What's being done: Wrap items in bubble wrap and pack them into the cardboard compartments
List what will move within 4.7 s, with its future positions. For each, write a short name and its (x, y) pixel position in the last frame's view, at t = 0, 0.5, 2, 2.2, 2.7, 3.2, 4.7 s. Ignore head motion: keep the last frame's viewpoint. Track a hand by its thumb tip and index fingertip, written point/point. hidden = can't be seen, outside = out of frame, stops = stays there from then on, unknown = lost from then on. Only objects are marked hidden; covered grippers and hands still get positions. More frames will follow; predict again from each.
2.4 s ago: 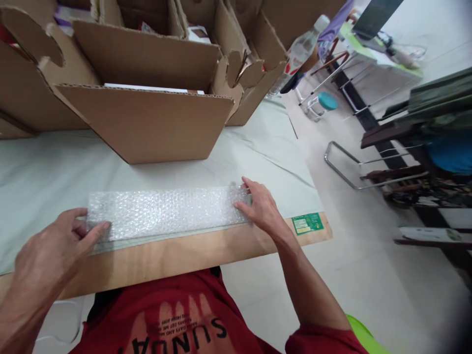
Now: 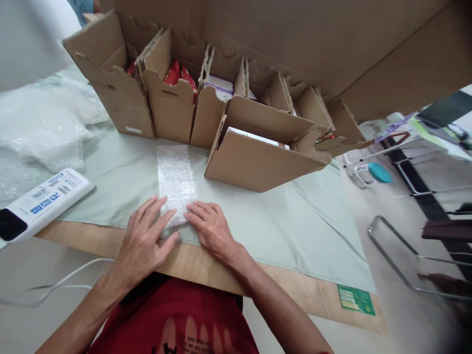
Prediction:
bubble wrap sheet: (176, 189) (171, 198) (175, 221) (176, 226) (219, 234) (376, 151) hidden
left hand: (172, 224)/(175, 209) (165, 234)/(169, 232) (167, 228)/(164, 207) (175, 226)/(174, 205) (212, 242)/(218, 221) (320, 173)/(327, 128) (274, 144)/(269, 150)
right hand: (194, 221)/(180, 217) (191, 230)/(182, 219) (187, 224)/(180, 218) (194, 227)/(195, 215) (229, 239)/(230, 219) (396, 153)/(389, 135) unknown

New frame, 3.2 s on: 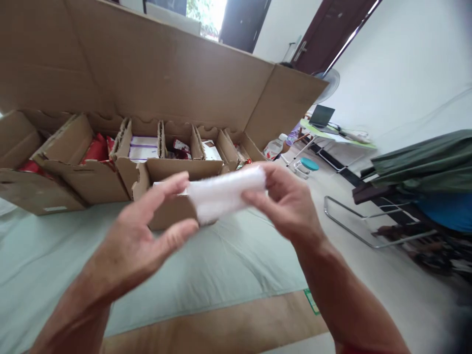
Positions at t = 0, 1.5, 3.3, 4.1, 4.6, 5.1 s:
bubble wrap sheet: (225, 194) hidden (213, 182) (212, 187) (211, 190) (213, 191)
left hand: (194, 222)/(193, 183) (193, 185)/(194, 188) (193, 202)/(202, 190) (195, 201)/(201, 189) (200, 194)/(203, 189) (174, 223)/(172, 201)

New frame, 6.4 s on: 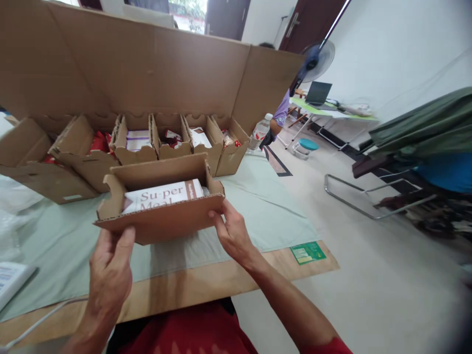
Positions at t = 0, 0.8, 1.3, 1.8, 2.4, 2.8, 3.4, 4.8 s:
bubble wrap sheet: (206, 192) (239, 218) hidden hidden hidden hidden hidden hidden
cardboard box with white Super Meal pack: (162, 205) (205, 212) (273, 211) (266, 159) (258, 143) (252, 145) stops
cardboard box with red and clear snack bag: (229, 144) (229, 144) (229, 144) (229, 144) (229, 144) (229, 144) (246, 171) (174, 177)
right hand: (215, 213)/(209, 202) (235, 251)/(250, 200) (281, 230)/(318, 214) (261, 170)/(290, 159) (248, 159)/(274, 153) (254, 163)/(264, 153) (264, 189)/(260, 190) (205, 195)/(206, 191)

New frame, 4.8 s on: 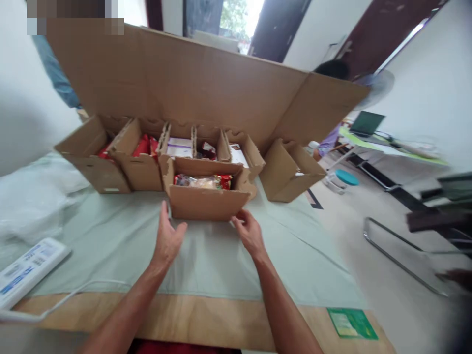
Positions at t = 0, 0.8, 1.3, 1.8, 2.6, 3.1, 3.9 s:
bubble wrap sheet: hidden (39, 211) (74, 206) (184, 268) (211, 260) (208, 274) (202, 263)
right hand: (235, 217)/(235, 212) (63, 203)/(53, 204) (115, 202)/(110, 202) (209, 296)/(203, 281) (270, 287)/(270, 267) (249, 283)/(255, 243) (214, 263)/(215, 238)

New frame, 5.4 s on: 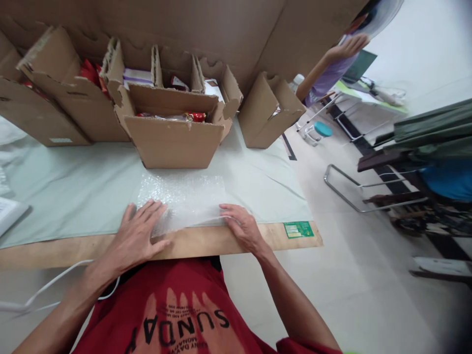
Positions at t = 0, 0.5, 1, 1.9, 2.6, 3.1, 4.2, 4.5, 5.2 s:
bubble wrap sheet: (183, 202) (192, 205) (191, 206) (181, 217) (172, 201) (171, 202) (169, 205) (183, 205) (240, 80)
left hand: (165, 234)/(166, 208) (155, 209)/(152, 214) (153, 210)/(149, 198) (165, 251)/(181, 229) (166, 219)/(157, 201) (161, 216)/(161, 210) (163, 210)/(164, 201) (177, 209)/(180, 202) (153, 136)/(160, 117)
right hand: (226, 216)/(218, 216) (233, 201)/(232, 207) (224, 197)/(226, 192) (202, 235)/(196, 235) (194, 224)/(182, 217) (188, 211)/(184, 204) (176, 207)/(171, 202) (181, 213)/(183, 195) (251, 75)/(255, 81)

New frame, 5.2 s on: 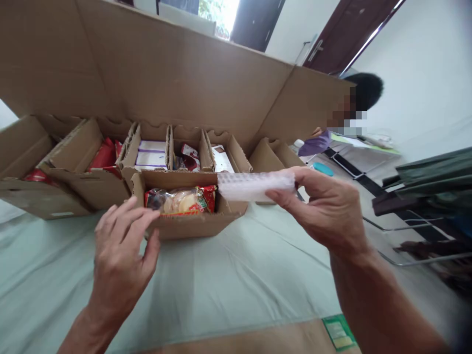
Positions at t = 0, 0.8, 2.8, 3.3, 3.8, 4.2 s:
cardboard box with red and clear snack bag: (184, 206) (184, 206) (249, 275) (295, 248) (282, 221) (273, 204)
bubble wrap sheet: (254, 186) (212, 217) (290, 293) hidden hidden hidden
left hand: (155, 231)/(165, 215) (157, 246)/(166, 242) (205, 273)/(203, 247) (197, 293)/(195, 263) (194, 300)/(202, 288) (194, 301)/(203, 290)
right hand: (269, 188)/(270, 186) (218, 208)/(220, 215) unknown

